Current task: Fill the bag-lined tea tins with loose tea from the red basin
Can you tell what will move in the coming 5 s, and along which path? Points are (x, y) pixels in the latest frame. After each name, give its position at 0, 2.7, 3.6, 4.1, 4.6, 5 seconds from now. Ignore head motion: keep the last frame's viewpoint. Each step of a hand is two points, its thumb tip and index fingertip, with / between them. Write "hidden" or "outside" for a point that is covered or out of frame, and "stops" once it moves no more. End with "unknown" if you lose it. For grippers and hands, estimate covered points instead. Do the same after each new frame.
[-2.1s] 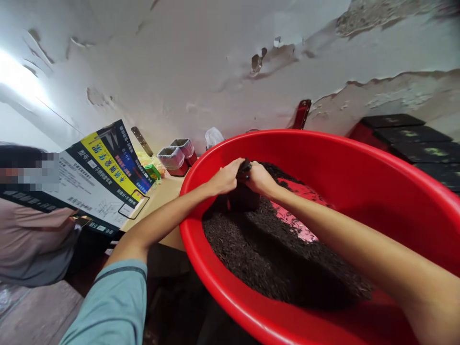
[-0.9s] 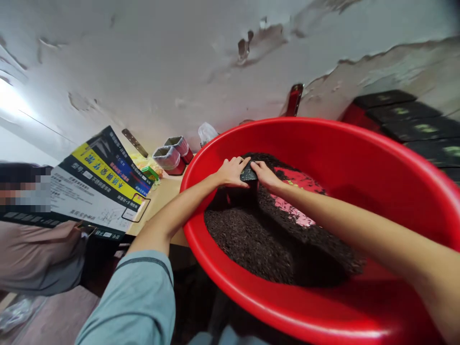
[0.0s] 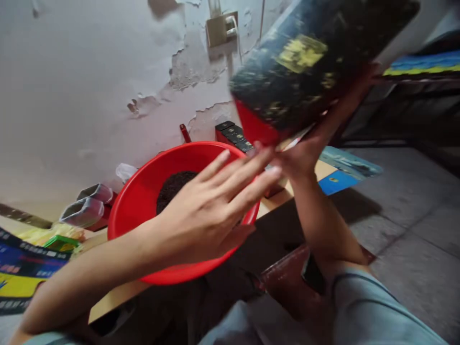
red tea tin with black lid: (309, 72) hidden (227, 113) stops
open bag-lined red tin: hidden (84, 218) (172, 172) (218, 177) stops
left hand: (249, 230)/(286, 176) (80, 221)/(85, 216) (160, 189)/(166, 186) (203, 177)/(208, 172) (208, 185)/(211, 184) (182, 190)/(184, 186)
right hand: (248, 149)/(313, 83) (192, 220)/(174, 221) (207, 152)/(200, 149) (214, 166)/(209, 162) (220, 167)/(217, 167) (218, 168)/(216, 166)

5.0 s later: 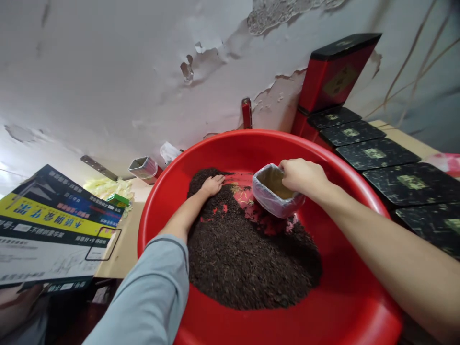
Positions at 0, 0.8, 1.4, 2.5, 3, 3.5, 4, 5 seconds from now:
open bag-lined red tin: (277, 195) (257, 185) (239, 197) (239, 197) (239, 197) (239, 197) (235, 199) (215, 189)
left hand: (222, 184)/(225, 179) (241, 198)/(241, 187) (203, 211)/(208, 207) (187, 188)/(190, 183) (194, 193)/(197, 187) (196, 195)/(199, 184) (220, 198)/(223, 194) (202, 194)/(203, 191)
right hand: (286, 179)/(281, 173) (269, 173)/(261, 168) (234, 188)/(228, 175) (185, 208)/(191, 209) (220, 164)/(230, 165) (229, 171)/(234, 165) (225, 179)/(225, 176) (213, 244)/(216, 230)

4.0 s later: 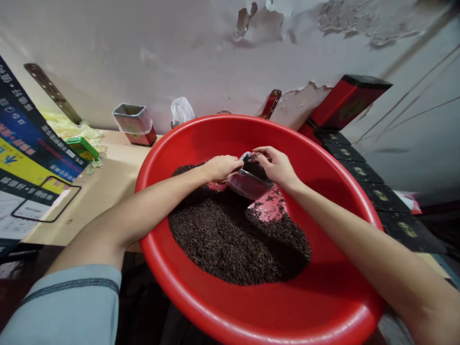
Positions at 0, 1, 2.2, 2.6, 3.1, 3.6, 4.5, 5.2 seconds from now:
open bag-lined red tin: (248, 179) (228, 164) (226, 170) (229, 166) (226, 167) (227, 167) (227, 166) (225, 173)
left hand: (237, 174)/(239, 171) (216, 166)/(215, 164) (214, 156)/(214, 155) (216, 156)/(216, 154) (213, 156)/(215, 155) (213, 155)/(214, 155) (214, 155)/(215, 157) (209, 166)/(210, 166)
right hand: (256, 153)/(253, 152) (215, 219)/(215, 207) (227, 143)/(228, 144) (246, 251)/(228, 215) (248, 285)/(217, 238) (247, 279)/(214, 236) (242, 243)/(226, 228) (226, 162)/(214, 152)

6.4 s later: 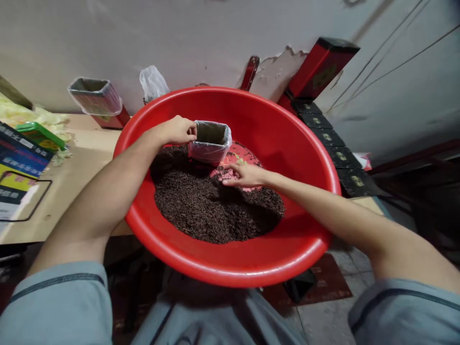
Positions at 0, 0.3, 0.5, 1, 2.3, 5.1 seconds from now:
left hand: (192, 140)/(193, 140) (193, 138)/(193, 138) (193, 136)/(193, 137) (190, 147)/(189, 148) (188, 155)/(188, 156) (208, 141)/(210, 143)
right hand: (222, 182)/(225, 172) (211, 207)/(215, 186) (217, 208)/(210, 195) (207, 154)/(206, 144) (241, 193)/(249, 190) (246, 186)/(249, 176)

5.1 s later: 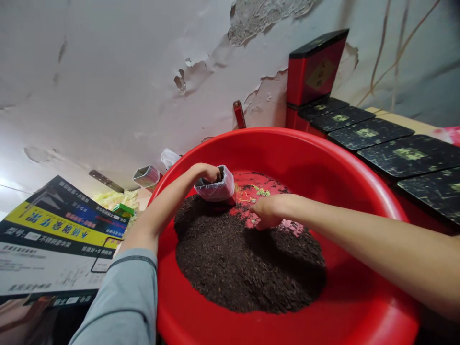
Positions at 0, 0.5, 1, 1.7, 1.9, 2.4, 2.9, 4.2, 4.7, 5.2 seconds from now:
open bag-lined red tin: (216, 185) (214, 181) (212, 185) (205, 190) (207, 187) (209, 188) (215, 188) (205, 192) stops
left hand: (214, 186)/(218, 187) (213, 180)/(217, 183) (191, 179)/(195, 178) (188, 182)/(193, 181) (192, 185)/(195, 187) (193, 186)/(195, 187) (189, 184)/(192, 183) (187, 188)/(191, 184) (188, 181)/(194, 178) (197, 182)/(200, 181)
right hand: (259, 229)/(257, 217) (261, 226)/(269, 215) unknown

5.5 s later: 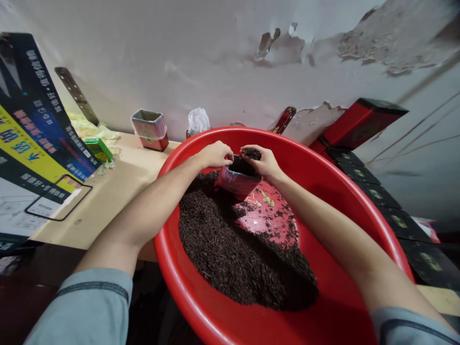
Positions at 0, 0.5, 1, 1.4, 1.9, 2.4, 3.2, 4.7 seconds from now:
left hand: (229, 162)/(232, 164) (228, 172)/(232, 173) (221, 172)/(230, 174) (216, 193)/(211, 175) (210, 192)/(212, 185) (246, 147)/(244, 140) (253, 160)/(258, 154) (213, 212)/(204, 192)
right hand: (241, 158)/(241, 152) (239, 164)/(238, 164) (236, 179)/(230, 183) (242, 172)/(247, 153) (240, 184)/(242, 164) stops

